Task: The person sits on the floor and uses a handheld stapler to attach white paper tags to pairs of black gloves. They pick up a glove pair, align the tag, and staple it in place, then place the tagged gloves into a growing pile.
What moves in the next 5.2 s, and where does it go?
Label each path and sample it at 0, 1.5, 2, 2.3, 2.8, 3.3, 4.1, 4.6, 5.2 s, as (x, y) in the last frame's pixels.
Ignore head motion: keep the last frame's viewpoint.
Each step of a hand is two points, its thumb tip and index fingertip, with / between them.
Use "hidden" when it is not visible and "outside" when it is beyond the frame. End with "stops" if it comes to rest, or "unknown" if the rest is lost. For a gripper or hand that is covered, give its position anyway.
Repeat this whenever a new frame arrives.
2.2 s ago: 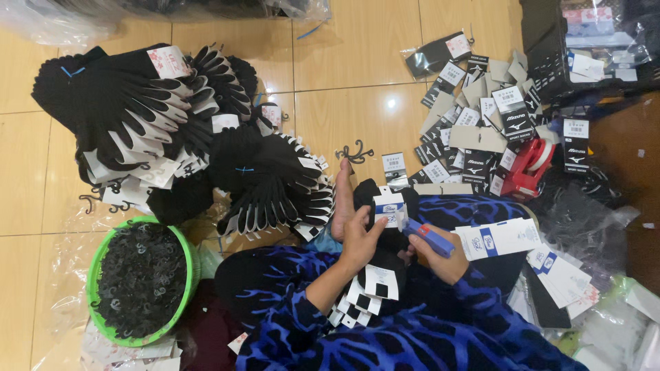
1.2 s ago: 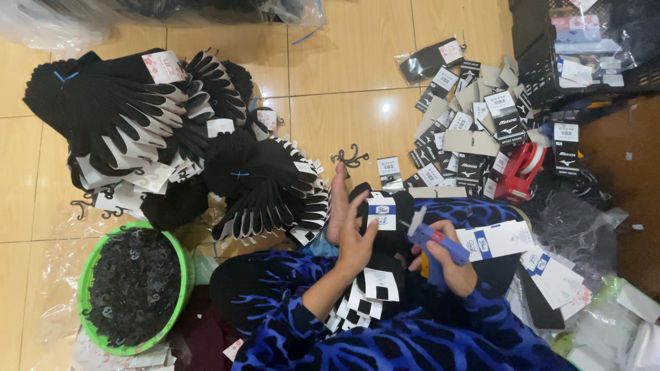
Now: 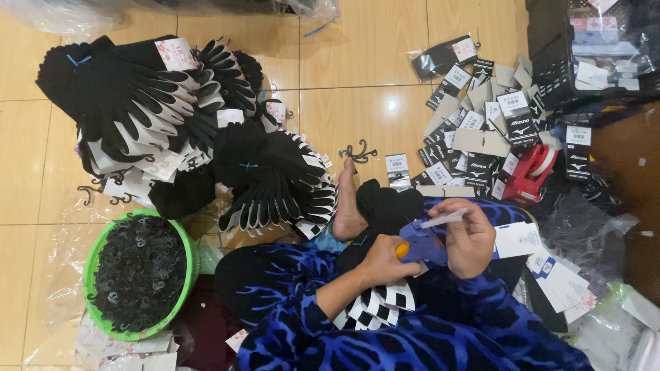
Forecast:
blue tagging gun: (421, 245) (407, 239) (419, 246) (420, 248) (417, 251) (419, 227) (428, 233) (426, 245) (441, 257)
clear plastic fastener strip: (443, 218) (493, 176) (431, 239) (435, 242) (432, 251) (416, 212) hidden hidden hidden
white and blue paper tag: hidden hidden hidden hidden hidden hidden (388, 207) (406, 214) (419, 223)
pair of black socks: (363, 253) (360, 250) hidden hidden hidden (396, 260) (389, 238) (395, 244) (398, 251)
left hand: (419, 264)/(402, 262) (416, 263)/(414, 255) (424, 265)/(419, 250) (424, 266)/(418, 253) (423, 268)/(414, 257) (413, 249)/(411, 230) (383, 217)/(376, 212) (393, 230)/(394, 223) (400, 230)/(401, 222)
right hand: (452, 210)/(446, 212) (486, 192)/(486, 174) (442, 237)/(438, 233) (445, 237)/(443, 234) (438, 248)/(436, 242) (410, 239)/(414, 216) (407, 242)/(411, 231) (402, 245)/(404, 243) (426, 262)/(437, 257)

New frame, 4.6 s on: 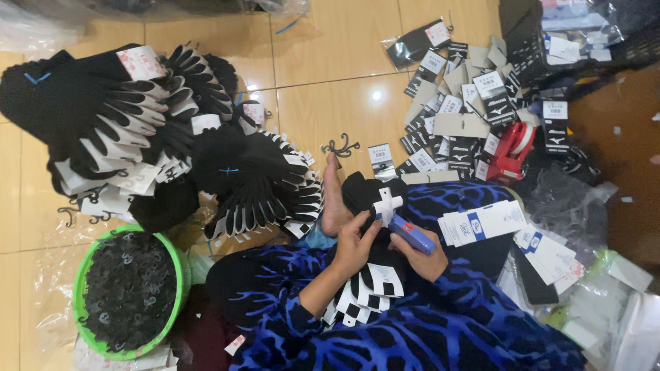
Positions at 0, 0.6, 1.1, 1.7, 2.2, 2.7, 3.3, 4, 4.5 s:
blue tagging gun: (412, 235) (428, 245) (521, 222) (511, 225) (564, 217) (536, 214) (412, 231) (421, 223) (429, 213)
white and blue paper tag: (387, 207) (400, 214) (382, 278) stops
white and blue paper tag: hidden hidden hidden hidden (514, 218) (484, 231) (391, 223) (394, 227) (395, 214)
pair of black socks: (382, 237) (385, 244) (380, 256) stops
pair of black socks: hidden hidden (383, 203) (386, 205) (387, 204) (389, 212) (377, 210) (376, 221) (383, 229)
left hand: (379, 223)/(379, 215) (386, 222)/(386, 214) (385, 203)/(370, 204) (376, 213)/(375, 201) (394, 208)/(388, 198) (385, 225)/(388, 208) (391, 221)/(393, 206) (385, 215)/(395, 217) (385, 216)/(379, 207)
right hand: (389, 237)/(391, 234) (414, 251)/(424, 245) (504, 225)/(526, 223) (522, 228)/(525, 223) (532, 220)/(539, 210) (506, 224)/(509, 213) (405, 221)/(409, 211) (398, 226)/(405, 212) (404, 218)/(418, 204)

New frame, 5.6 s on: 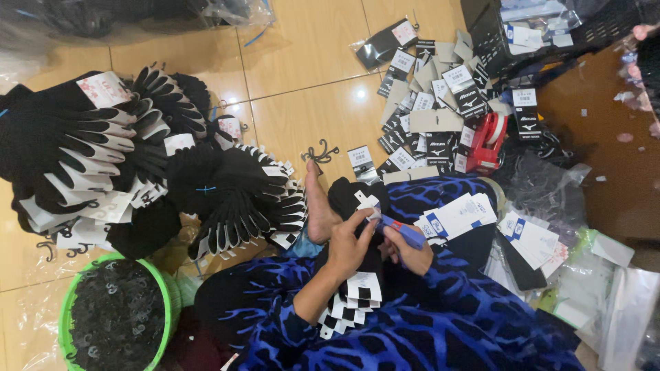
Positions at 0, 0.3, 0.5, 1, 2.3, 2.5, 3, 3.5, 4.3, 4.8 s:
blue tagging gun: (405, 232) (413, 233) (468, 219) (486, 207) (443, 209) (435, 203) (388, 212) (395, 216) (398, 221) (383, 213)
white and blue paper tag: (367, 207) (371, 214) (363, 272) stops
white and blue paper tag: hidden hidden hidden (454, 217) (398, 226) (392, 222) (366, 209) (374, 220) (390, 249) (384, 239)
pair of black socks: (370, 232) (373, 237) (356, 250) (344, 253) (344, 253) (344, 253) (344, 253) (344, 253) hidden hidden
pair of black socks: hidden hidden (364, 201) (364, 205) (359, 209) (355, 207) (355, 213) (362, 224) (373, 244) (372, 242)
black smartphone: (522, 267) (522, 267) (522, 267) (522, 267) (522, 267) (522, 267) (522, 267) (522, 267) (522, 267) (508, 255)
left hand: (378, 223)/(378, 212) (365, 220)/(367, 197) (350, 217)/(383, 242) (357, 212)/(352, 207) (370, 209)/(367, 184) (354, 199)/(354, 190) (366, 216)/(352, 194) (362, 216)/(364, 206) (382, 257)/(381, 245) (383, 247)/(377, 235)
right hand: (384, 228)/(385, 243) (397, 223)/(399, 247) (439, 223)/(450, 220) (469, 215)/(494, 206) (414, 212)/(418, 207) (408, 209)/(414, 203) (380, 198)/(386, 188) (375, 212)/(382, 202) (385, 226)/(390, 217) (515, 253)/(523, 253)

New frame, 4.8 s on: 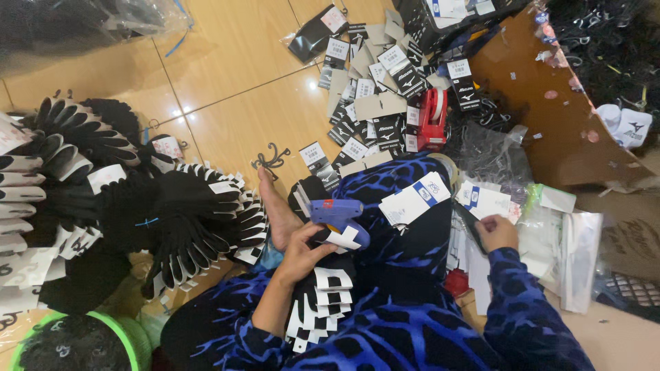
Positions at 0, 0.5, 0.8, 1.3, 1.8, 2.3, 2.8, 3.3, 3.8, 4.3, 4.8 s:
blue tagging gun: (337, 213) (336, 212) (336, 211) (336, 209) (335, 207) (335, 207) (333, 204) (338, 211) (379, 190) (363, 195) (353, 200)
white and blue paper tag: (343, 238) (344, 236) (344, 235) (345, 234) (344, 233) (343, 232) (342, 231) (341, 240) (319, 211) (333, 215) (329, 222)
pair of black socks: (330, 245) (330, 244) (330, 244) (330, 243) (328, 242) (328, 242) (327, 241) (327, 248) (318, 236) (326, 240) (323, 243)
black smartphone: (469, 227) (479, 221) (480, 223) (478, 222) (478, 221) (478, 221) (478, 222) (477, 242) stops
left hand: (342, 247)/(335, 236) (341, 246)/(335, 236) (340, 246)/(334, 236) (342, 245)/(335, 235) (339, 245)/(333, 235) (339, 243)/(333, 232) (338, 242)/(332, 231) (340, 250)/(334, 238) (325, 220)/(315, 213) (321, 219)/(318, 208) (315, 219)/(316, 214)
right hand: (475, 224)/(482, 222) (466, 229)/(499, 221) (466, 230)/(494, 218) (465, 236)/(499, 220) (465, 234)/(499, 217) (465, 234)/(495, 218) (467, 229)/(498, 218) (345, 219)/(339, 213) (350, 213)/(353, 193) (334, 205)/(339, 193) (329, 220)/(331, 201)

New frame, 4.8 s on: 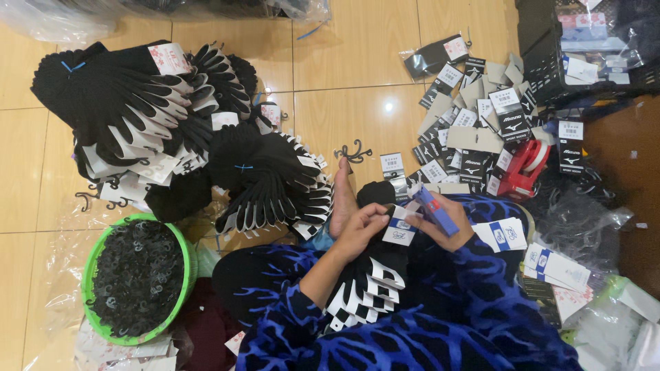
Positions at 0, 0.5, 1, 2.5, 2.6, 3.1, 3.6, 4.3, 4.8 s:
blue tagging gun: (436, 211) (444, 220) (416, 233) (513, 237) (513, 243) (557, 247) (457, 240) (434, 234) (443, 217)
white and blue paper tag: (401, 225) (391, 205) (391, 198) (417, 266) stops
white and blue paper tag: hidden hidden hidden hidden hidden (515, 234) (420, 223) (419, 217) (417, 225)
pair of black socks: hidden hidden hidden (384, 201) (382, 201) (402, 206) (395, 217) (400, 231) (406, 239)
left hand: (389, 218)/(390, 214) (386, 214)/(382, 207) (388, 217)/(386, 204) (386, 212)/(375, 206) (381, 217)/(374, 210) (404, 212)/(394, 180) (414, 224)/(411, 203) (401, 218)/(408, 207) (406, 230)/(402, 214)
right hand: (406, 221)/(413, 206) (417, 220)/(420, 216) (396, 234)/(405, 237) (516, 242)/(519, 225) (515, 248)/(523, 234) (532, 248)/(539, 239) (416, 237)/(436, 219) (416, 221)/(429, 215) (417, 220)/(430, 207)

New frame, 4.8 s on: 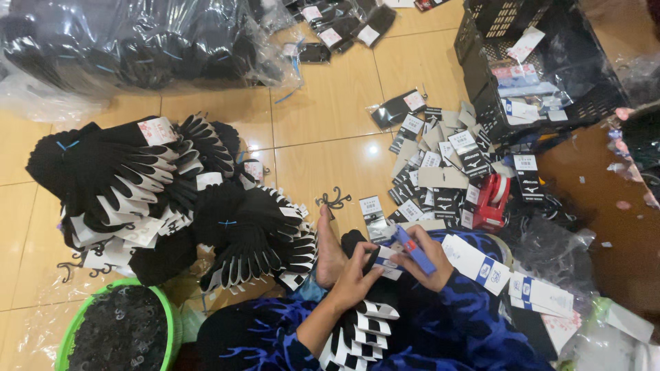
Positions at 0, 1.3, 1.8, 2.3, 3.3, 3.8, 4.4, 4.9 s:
blue tagging gun: (415, 251) (405, 273) (459, 270) (499, 274) (431, 270) (427, 277) (433, 256) (419, 277)
white and blue paper tag: (390, 262) (375, 246) (370, 247) (412, 264) (409, 305) stops
white and blue paper tag: hidden hidden hidden (473, 254) (399, 254) (399, 263) (403, 262) (383, 241)
pair of black socks: (382, 276) (379, 278) (371, 273) (377, 264) (387, 299) stops
pair of black socks: (353, 242) (353, 242) (356, 242) (359, 241) (380, 261) (381, 271) (383, 264) (382, 272)
left hand: (382, 268)/(377, 252) (381, 260)/(380, 249) (367, 244)/(356, 211) (375, 263)/(348, 226) (391, 260)/(390, 244) (389, 261)/(400, 257) (397, 269)/(388, 243) (378, 246)/(377, 243)
right hand: (391, 257)/(402, 243) (383, 273)/(394, 282) (431, 277)/(441, 279) (493, 285)/(508, 271) (402, 266)/(415, 263) (405, 265)/(413, 255) (409, 262)/(419, 249) (400, 278)/(411, 275)

